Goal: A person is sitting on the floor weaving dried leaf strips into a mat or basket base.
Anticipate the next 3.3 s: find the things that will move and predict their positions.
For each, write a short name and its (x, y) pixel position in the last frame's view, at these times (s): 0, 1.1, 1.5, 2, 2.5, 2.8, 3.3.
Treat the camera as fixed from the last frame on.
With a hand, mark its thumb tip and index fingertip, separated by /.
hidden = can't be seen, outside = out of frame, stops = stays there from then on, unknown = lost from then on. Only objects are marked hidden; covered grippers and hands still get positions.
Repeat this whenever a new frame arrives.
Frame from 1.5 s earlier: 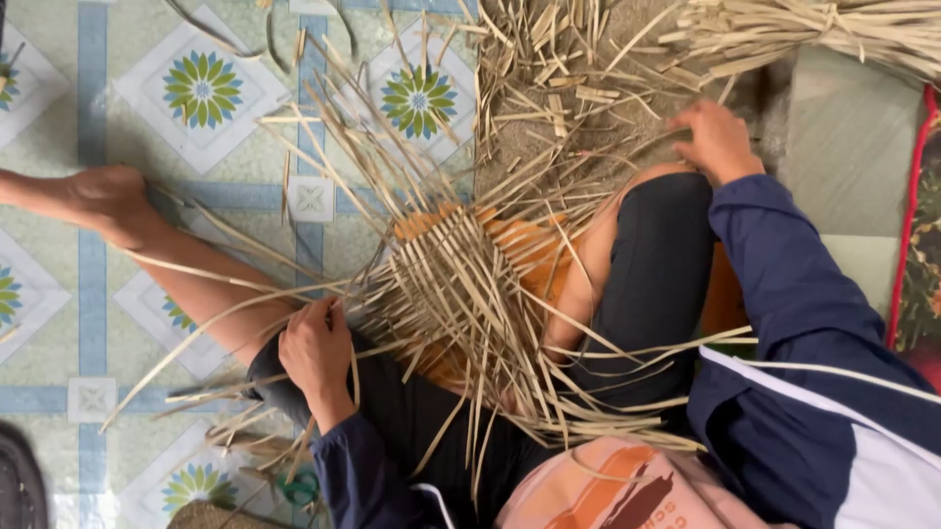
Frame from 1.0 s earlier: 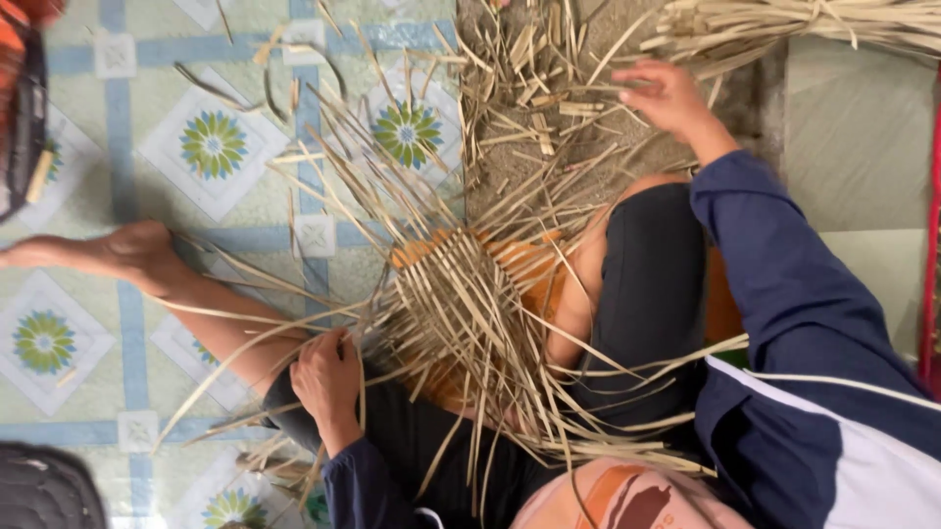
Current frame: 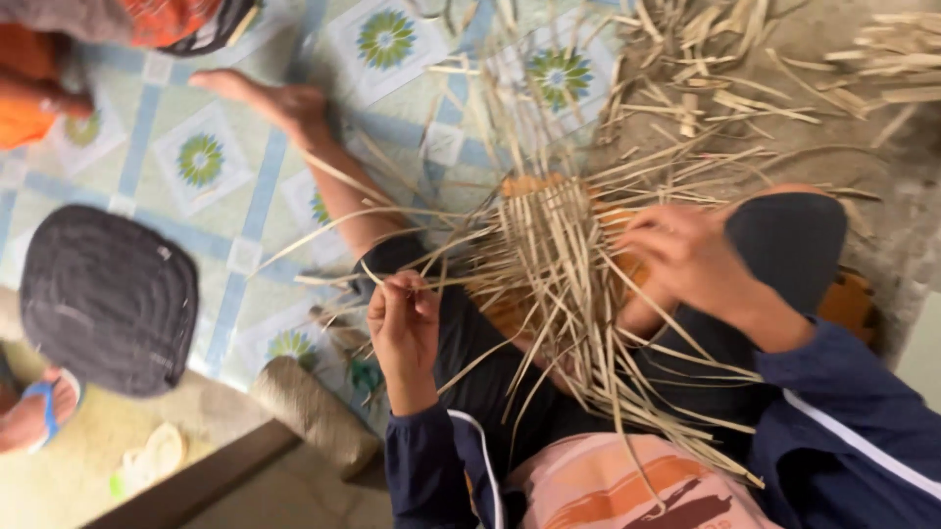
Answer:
long dried leaf strip: (507, 262) (645, 250) (706, 225) (695, 221) (610, 286) (553, 221) (555, 268)
left hand: (387, 284)/(406, 287) (607, 327)/(600, 330) (618, 360)/(616, 359) (612, 336)/(615, 330) (647, 360)/(657, 342) (569, 268)/(587, 265) (505, 226)/(533, 224)
right hand: (631, 251)/(623, 244) (694, 165)/(692, 161) (828, 82)/(820, 65) (809, 109)/(800, 97) (629, 262)/(617, 255) (572, 339)/(567, 336) (595, 303)/(593, 297)

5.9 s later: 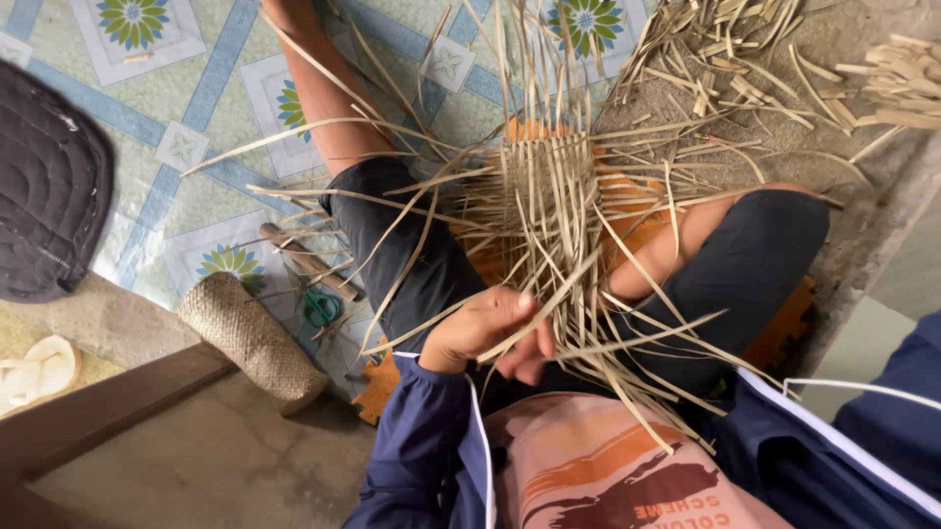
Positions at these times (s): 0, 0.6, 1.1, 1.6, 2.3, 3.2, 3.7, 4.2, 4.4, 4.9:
long dried leaf strip: (556, 300) (583, 184) (593, 269) (613, 232) (622, 212) (745, 231) (749, 303) (527, 331) (570, 262) (633, 310)
left hand: (529, 296)/(547, 350) (429, 237)/(447, 234) (599, 277)/(598, 262) (590, 285)/(592, 282) (618, 215)/(611, 217) (641, 310)/(643, 304) (504, 331)/(497, 341) (463, 290)/(454, 296) (609, 304)/(596, 303) (624, 342)/(635, 343)

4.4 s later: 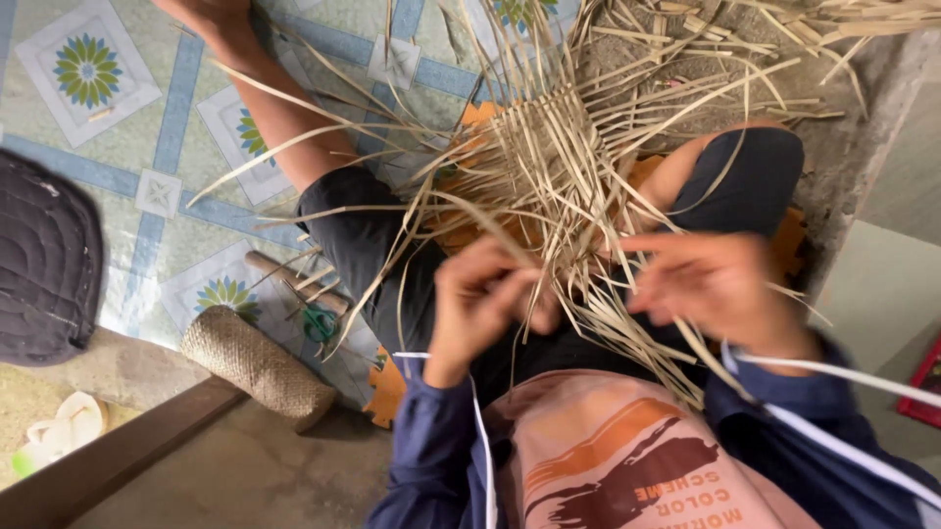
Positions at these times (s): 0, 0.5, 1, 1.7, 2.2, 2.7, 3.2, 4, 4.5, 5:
long dried leaf strip: (507, 242) (587, 280) (565, 254) (684, 194) (675, 184) (602, 210) (653, 190) (733, 209) (731, 205) (671, 118)
left hand: (545, 277)/(534, 278) (577, 313)/(586, 312) (582, 276)/(572, 228) (533, 280)/(538, 297) (528, 260)/(541, 256) (559, 231)/(575, 230) (494, 266)/(496, 277) (468, 269)/(473, 272) (496, 274)/(495, 269) (500, 220)/(485, 207)
right hand: (669, 267)/(653, 232) (598, 243)/(594, 244) (575, 256)/(570, 253) (904, 66)/(909, 58) (808, 123)/(826, 113) (630, 210)/(639, 166) (853, 99)/(860, 87) outside unknown

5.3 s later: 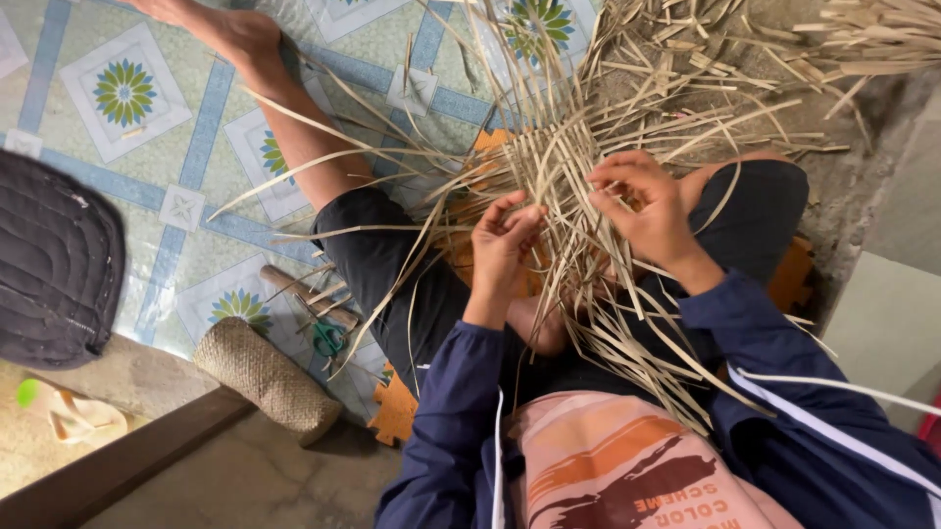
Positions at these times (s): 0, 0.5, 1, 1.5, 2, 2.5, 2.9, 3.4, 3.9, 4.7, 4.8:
partly woven leaf mat: (559, 179) (550, 191) (527, 197) (516, 189) (505, 182) (512, 182) (516, 180) (511, 183) (516, 189) (516, 197) (517, 199)
long dried leaf strip: (566, 147) (565, 163) (564, 182) (563, 203) (516, 161) (490, 136) (527, 106) (494, 131) (495, 135) hidden hidden
left hand: (533, 214)/(519, 196) (571, 296)/(537, 258) (509, 303)/(497, 277) (553, 214)/(556, 222) (443, 138)/(424, 121) (472, 140)/(467, 131) (489, 136)/(487, 138) (487, 136)/(484, 137) (487, 143)/(484, 142) (487, 151)/(488, 153) (485, 149)/(487, 152)
right hand: (589, 195)/(594, 177) (612, 190)/(621, 192) (593, 217)/(597, 219) (581, 197)/(579, 203) (518, 110)/(516, 111) (512, 128)/(512, 126) (560, 59)/(554, 53) (504, 135)/(498, 129) (501, 137)/(496, 123) (500, 148)/(501, 141) (504, 154)/(504, 146)

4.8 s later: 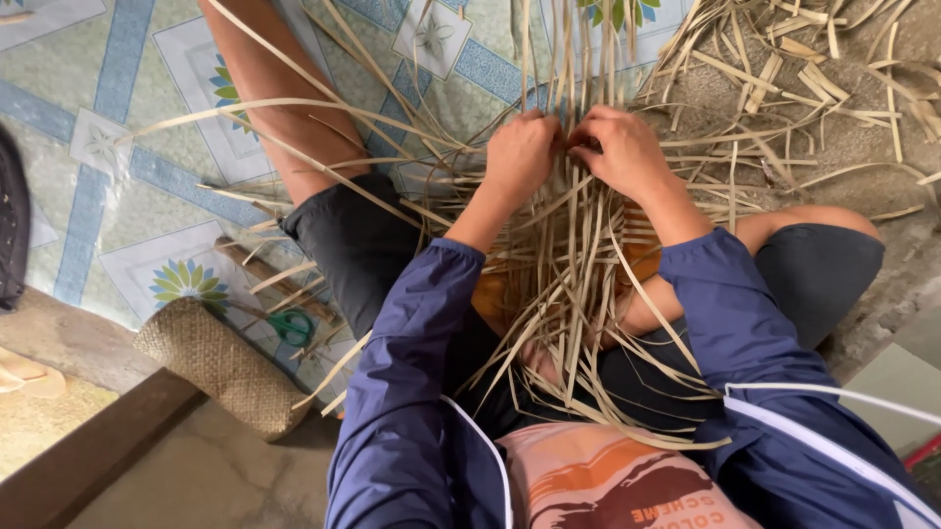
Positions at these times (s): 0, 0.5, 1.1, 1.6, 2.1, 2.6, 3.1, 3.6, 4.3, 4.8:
left hand: (551, 139)/(551, 141) (552, 147)/(553, 147) (557, 148)/(553, 148) (556, 149)/(551, 147) (555, 145)/(554, 145) (560, 138)/(560, 143) (565, 147)/(561, 142) (553, 172)/(558, 159) (558, 166)/(561, 154) (566, 150)/(566, 150)
right hand: (572, 150)/(575, 141) (572, 154)/(574, 142) (572, 149)/(578, 130) (575, 151)/(578, 142) (570, 179)/(569, 174) (575, 190)/(570, 164) (584, 151)/(568, 144) (583, 83)/(579, 94) (573, 137)/(576, 127) (577, 155)/(572, 141)

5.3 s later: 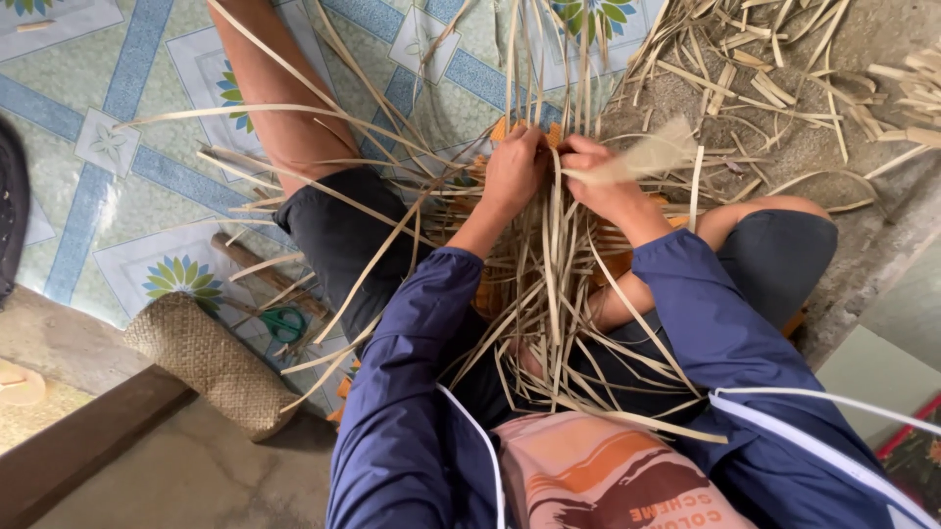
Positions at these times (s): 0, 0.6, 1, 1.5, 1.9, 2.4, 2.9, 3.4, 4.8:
left hand: (548, 151)/(543, 149) (554, 154)/(550, 152) (558, 155)/(554, 153) (562, 160)/(554, 165) (570, 157)/(565, 158) (562, 155)/(557, 158) (563, 163)/(560, 164) (565, 198)/(568, 174) (573, 158)/(576, 151)
right hand: (565, 174)/(559, 168) (558, 172)/(556, 161) (570, 142)/(568, 134) (571, 133)/(571, 125) (577, 139)/(580, 129) (576, 178)/(574, 156) (571, 160)/(571, 155) (587, 76)/(596, 99) (590, 155)/(587, 150)

